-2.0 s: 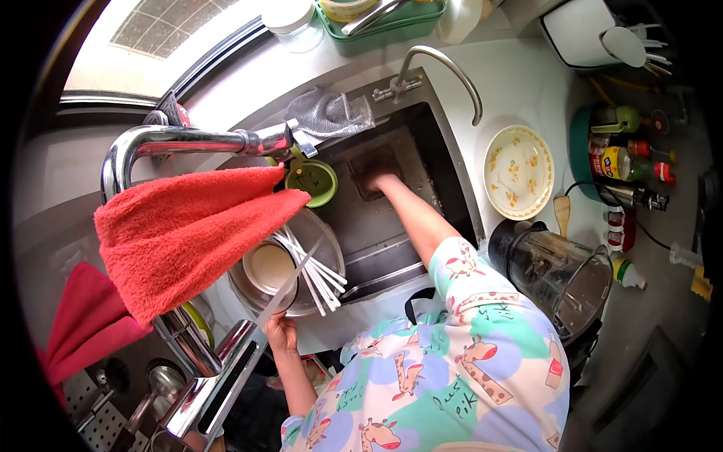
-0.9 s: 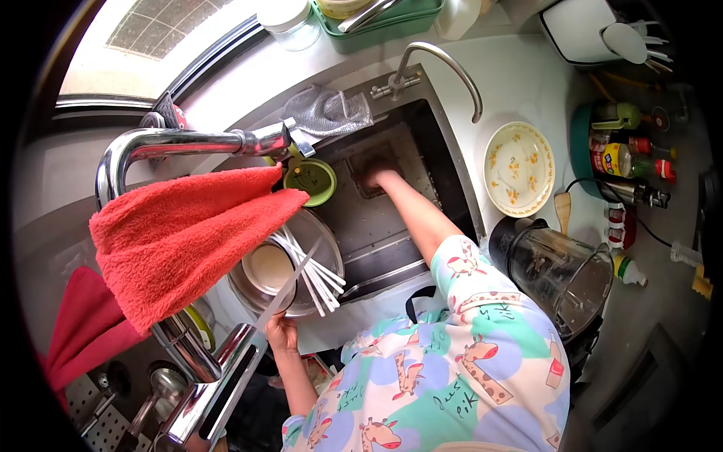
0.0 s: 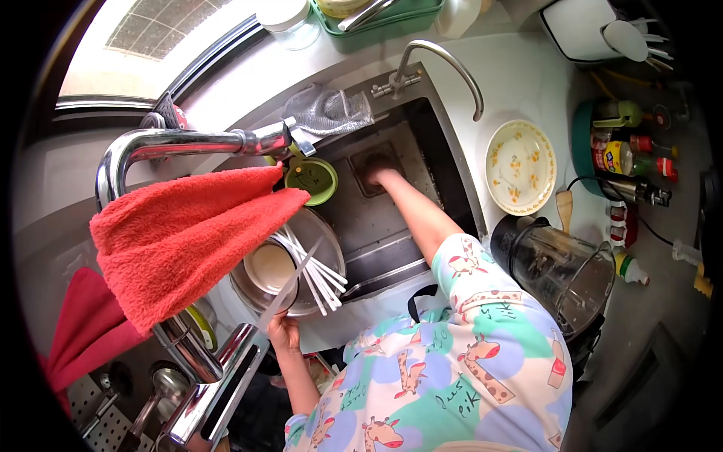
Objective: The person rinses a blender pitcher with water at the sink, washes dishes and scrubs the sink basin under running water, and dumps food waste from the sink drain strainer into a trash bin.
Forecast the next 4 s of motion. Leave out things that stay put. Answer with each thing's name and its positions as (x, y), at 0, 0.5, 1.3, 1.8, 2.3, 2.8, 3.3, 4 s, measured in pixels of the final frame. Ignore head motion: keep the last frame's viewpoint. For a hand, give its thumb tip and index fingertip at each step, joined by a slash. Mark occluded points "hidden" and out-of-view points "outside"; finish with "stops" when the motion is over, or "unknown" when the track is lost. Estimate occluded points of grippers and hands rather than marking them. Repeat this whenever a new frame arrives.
steel basin with bowls and chopsticks: (288, 263) (289, 264) (294, 268) (297, 269) (309, 274) (318, 273) (318, 277) (297, 269)
right hand: (358, 171)/(370, 164) (368, 172)/(373, 167) (347, 182)/(343, 171) (323, 231)/(317, 231) (328, 266)/(322, 267) (306, 253)/(298, 248) (330, 178)/(334, 163) (335, 247)/(322, 232)

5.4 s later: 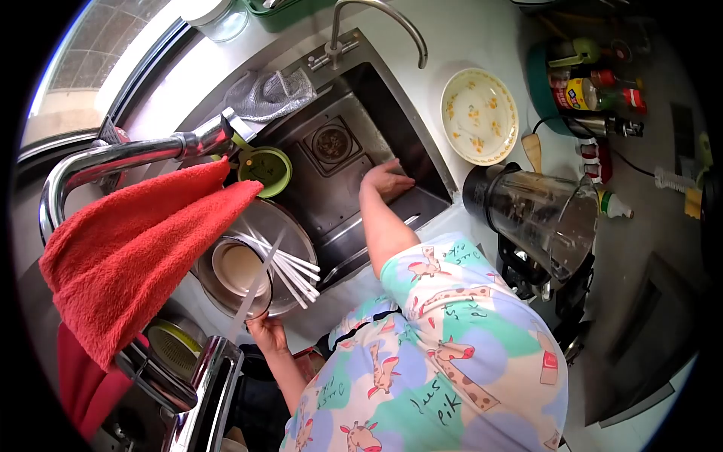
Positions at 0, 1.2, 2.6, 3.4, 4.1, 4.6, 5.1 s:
right hand: (397, 160)/(415, 182) (378, 150)/(406, 164) (322, 132)/(328, 122) (346, 141)/(347, 125) (337, 125)/(337, 113) (305, 104)/(309, 109) (221, 149)/(240, 130)

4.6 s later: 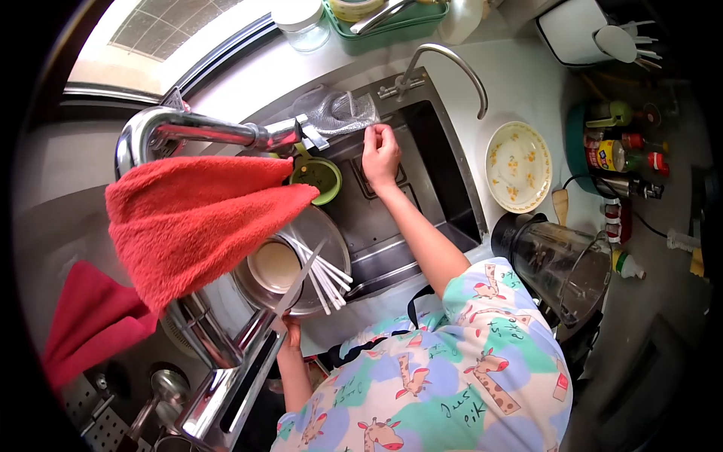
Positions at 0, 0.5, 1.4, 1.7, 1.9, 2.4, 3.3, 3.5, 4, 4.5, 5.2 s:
steel basin with bowls and chopsticks: (293, 261) (292, 255) (287, 255) (287, 253) (287, 254) (286, 253) (235, 247) (245, 244) (266, 239) (275, 244) (276, 248)
chrome swivel faucet: (234, 376) (234, 376) (335, 310) (510, 205) stops
right hand: (370, 128)/(372, 133) (302, 150)/(320, 138) (393, 342)/(446, 210) (388, 159)/(376, 163) (361, 159)/(363, 176) (408, 205)/(420, 201) (366, 240)/(349, 234) (363, 237)/(350, 227) (335, 187)/(330, 175) (348, 173)/(340, 156) (339, 180)/(337, 171)

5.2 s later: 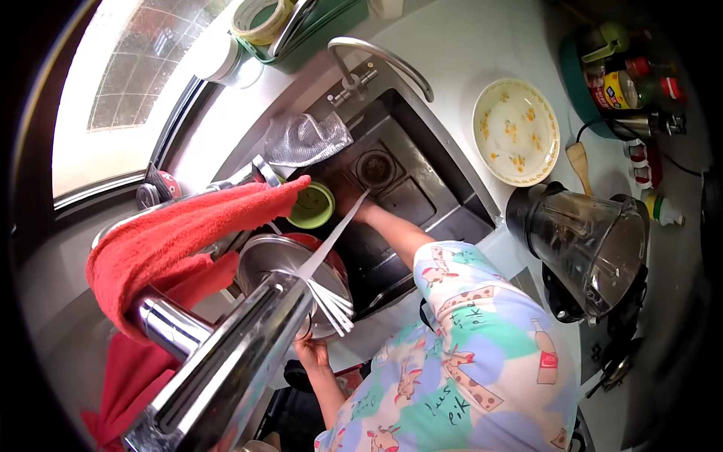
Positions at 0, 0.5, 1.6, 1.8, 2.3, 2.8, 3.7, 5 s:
right hand: (335, 194)/(331, 184) (369, 176)/(365, 166) (381, 249)/(370, 241) (364, 228)/(353, 217) (356, 209)/(346, 188) (375, 216)/(364, 205) (345, 172)/(362, 143) (350, 193)/(345, 168)

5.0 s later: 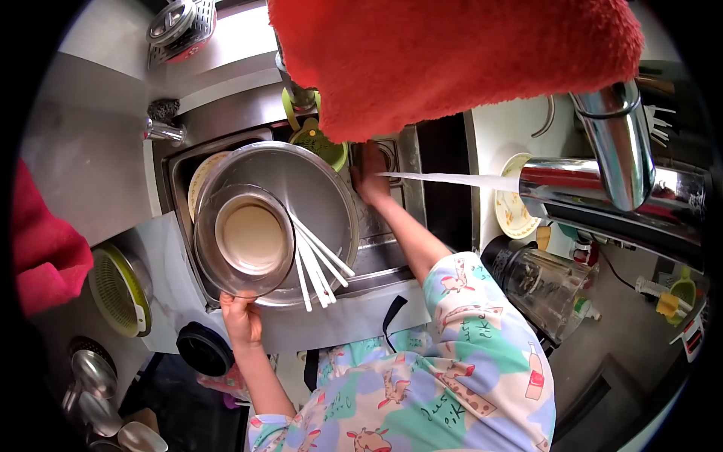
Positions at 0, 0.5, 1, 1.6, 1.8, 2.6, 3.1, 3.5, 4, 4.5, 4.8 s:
steel basin with bowls and chopsticks: (277, 226) (277, 225) (274, 230) (281, 230) (279, 230) (278, 230) (280, 227) (308, 235) (385, 233) (371, 219) (365, 213)
round metal drain strainer: (374, 160) (374, 160) (374, 160) (374, 160) (374, 160) (374, 160) (374, 160) (395, 158) (414, 180) (433, 203) (431, 208)
left hand: (249, 295)/(240, 281) (251, 291)/(242, 280) (251, 289)/(240, 282) (251, 285)/(239, 275) (250, 284)/(241, 276) (249, 283)/(241, 277) (250, 284)/(240, 274) (265, 291)/(260, 280) (330, 269)/(329, 260) (331, 248)/(332, 238) (329, 240)/(328, 234)
right hand: (352, 169)/(363, 144) (350, 168)/(357, 143) (402, 166)/(400, 164) (382, 162)/(381, 153) (434, 114)/(426, 104) (374, 164)/(373, 157) (367, 177)/(372, 157) (394, 178)/(393, 168) (424, 194)/(420, 192) (432, 214)/(436, 213) (427, 222)/(431, 220)

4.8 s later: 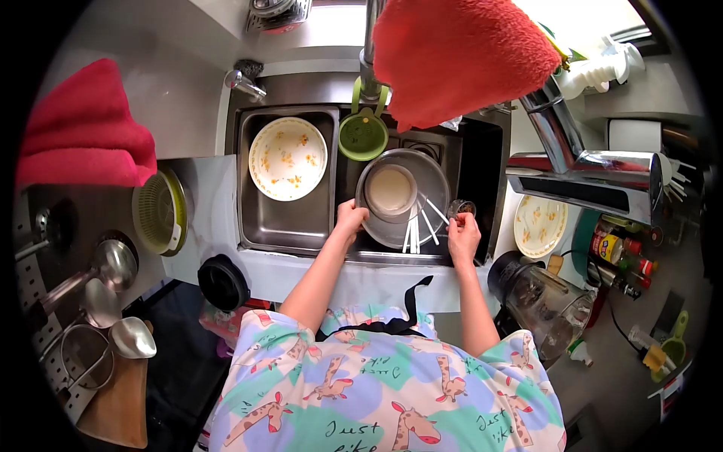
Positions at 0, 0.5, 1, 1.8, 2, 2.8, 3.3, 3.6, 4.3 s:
round metal drain strainer: (461, 210) (453, 215) (346, 248) (244, 292) (247, 272) (254, 268) (238, 310) (262, 334) (466, 160)
left hand: (367, 215)/(367, 209) (373, 200)/(360, 196) (288, 351)/(275, 346) (324, 393)/(325, 390) (320, 392)/(321, 390) (316, 396)/(317, 393) (293, 382)/(296, 380) (278, 363)/(281, 360) (399, 240)/(388, 233)
right hand: (454, 220)/(458, 219) (442, 229)/(446, 226) (350, 262)/(352, 260) (241, 284)/(240, 284) (250, 270)/(248, 270) (258, 261)/(258, 261) (243, 314)/(237, 309) (277, 347)/(266, 344) (465, 166)/(466, 160)

